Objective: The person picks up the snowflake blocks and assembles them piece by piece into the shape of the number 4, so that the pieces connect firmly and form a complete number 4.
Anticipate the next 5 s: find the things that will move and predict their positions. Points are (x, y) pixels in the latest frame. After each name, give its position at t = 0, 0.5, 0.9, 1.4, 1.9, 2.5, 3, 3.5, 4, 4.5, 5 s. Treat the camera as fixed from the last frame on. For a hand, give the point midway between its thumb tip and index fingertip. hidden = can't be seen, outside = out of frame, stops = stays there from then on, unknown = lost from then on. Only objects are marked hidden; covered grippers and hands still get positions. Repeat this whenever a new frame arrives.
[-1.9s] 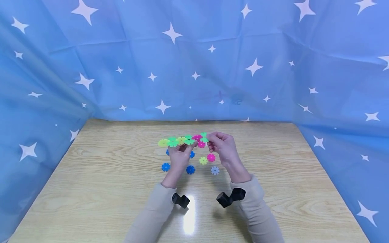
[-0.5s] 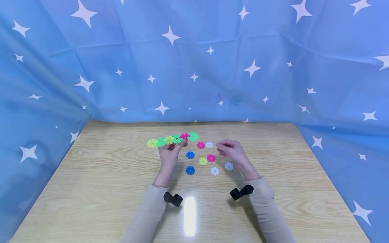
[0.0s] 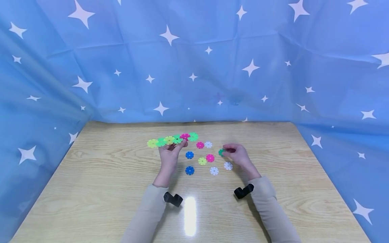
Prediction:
snowflake block assembly: (173, 140) (174, 140) (173, 141) (176, 141) (177, 142) (176, 141) (177, 143) (182, 133) (194, 123) (193, 120) (186, 120)
dark green snowflake block: (222, 153) (223, 153) (222, 154) (209, 142) (207, 142) (206, 141) (205, 144) (200, 147) (197, 144) (194, 142) (182, 141)
left hand: (189, 139) (189, 140) (189, 140) (193, 142) (194, 144) (193, 143) (194, 145) (193, 142) (196, 142) (196, 143) (185, 142)
right hand: (228, 150) (227, 154) (226, 148) (218, 141) (215, 141) (213, 142) (212, 145) (205, 152) (202, 147) (198, 147) (211, 151)

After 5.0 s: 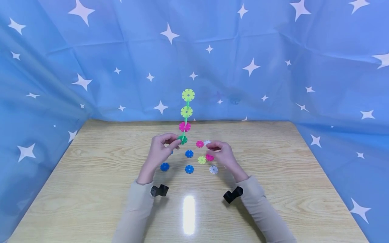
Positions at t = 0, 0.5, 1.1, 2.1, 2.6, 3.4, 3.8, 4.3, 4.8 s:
snowflake block assembly: (186, 119) (192, 121) (192, 120) (199, 124) (199, 126) (199, 126) (199, 127) (200, 129) (199, 126)
pink snowflake block: (210, 157) (210, 156) (208, 152) (193, 141) stops
right hand: (211, 150) (215, 157) (214, 151) (202, 142) stops

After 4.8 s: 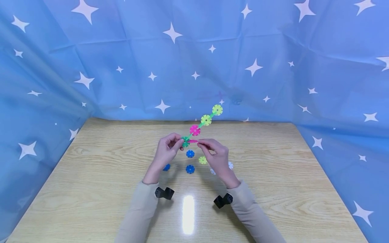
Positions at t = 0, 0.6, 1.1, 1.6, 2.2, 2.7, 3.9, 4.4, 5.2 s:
white snowflake block: (230, 165) (230, 165) (229, 164) (218, 155) (204, 143) (201, 142) stops
right hand: (203, 143) (231, 160) (235, 166) (226, 154) (212, 142) (209, 141) (209, 142) stops

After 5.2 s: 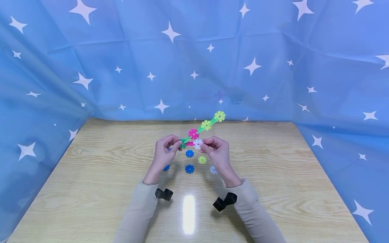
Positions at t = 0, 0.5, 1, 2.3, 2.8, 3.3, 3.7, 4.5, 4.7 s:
right hand: (206, 144) (206, 144) (209, 144) (205, 145) (208, 139) (209, 138) stops

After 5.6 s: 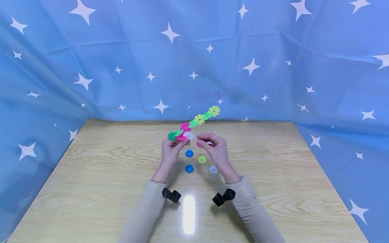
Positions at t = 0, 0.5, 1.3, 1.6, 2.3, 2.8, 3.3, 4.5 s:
snowflake block assembly: (193, 124) (182, 117) (182, 117) (185, 119) (192, 124) (194, 126) stops
dark green snowflake block: (172, 136) (162, 131) (162, 131) (164, 132) (169, 136) stops
pink snowflake block: (181, 137) (171, 131) (171, 131) (173, 133) (179, 137) (180, 139) (183, 139) (180, 138)
white snowflake block: (189, 136) (179, 130) (179, 129) (182, 131) (186, 135) stops
white snowflake block: (213, 169) (213, 169) (212, 168) (206, 154) (195, 136) stops
left hand: (192, 138) (183, 133) (182, 132) (184, 134) (190, 138) stops
right hand: (203, 138) (216, 160) (218, 167) (213, 150) (204, 134) (204, 135) (205, 135) (208, 140)

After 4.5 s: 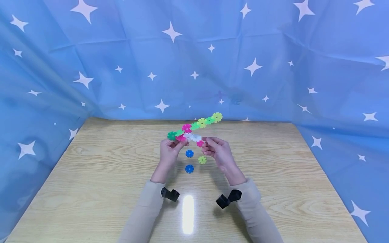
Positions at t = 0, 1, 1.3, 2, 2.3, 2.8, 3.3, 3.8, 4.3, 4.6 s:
snowflake block assembly: (195, 126) (185, 121) (185, 121) (186, 122) (187, 123) (189, 123) (189, 126) (190, 128) (190, 127) (188, 125)
dark green snowflake block: (172, 136) (163, 133) (163, 133) (164, 134) (165, 134) (166, 135) (167, 138) (167, 139) (167, 137) (165, 136)
pink snowflake block: (181, 138) (172, 134) (172, 134) (173, 135) (174, 135) (175, 136) (176, 139) (176, 141) (176, 139) (174, 137)
white snowflake block: (188, 136) (179, 133) (180, 132) (181, 134) (182, 134) (183, 135) (184, 137) (184, 139) (184, 137) (182, 135)
white snowflake block: (196, 138) (188, 133) (188, 133) (189, 134) stops
yellow-green snowflake block: (202, 160) (201, 159) (201, 159) (202, 144) (201, 135) (199, 136) (199, 137) (199, 139) (199, 138) (198, 136)
left hand: (192, 140) (183, 135) (184, 135) (185, 136) (185, 138) (186, 138) stops
right hand: (209, 140) (205, 160) (206, 162) (209, 142) (210, 135) (207, 135) (207, 138) (207, 140) (207, 138) (206, 136)

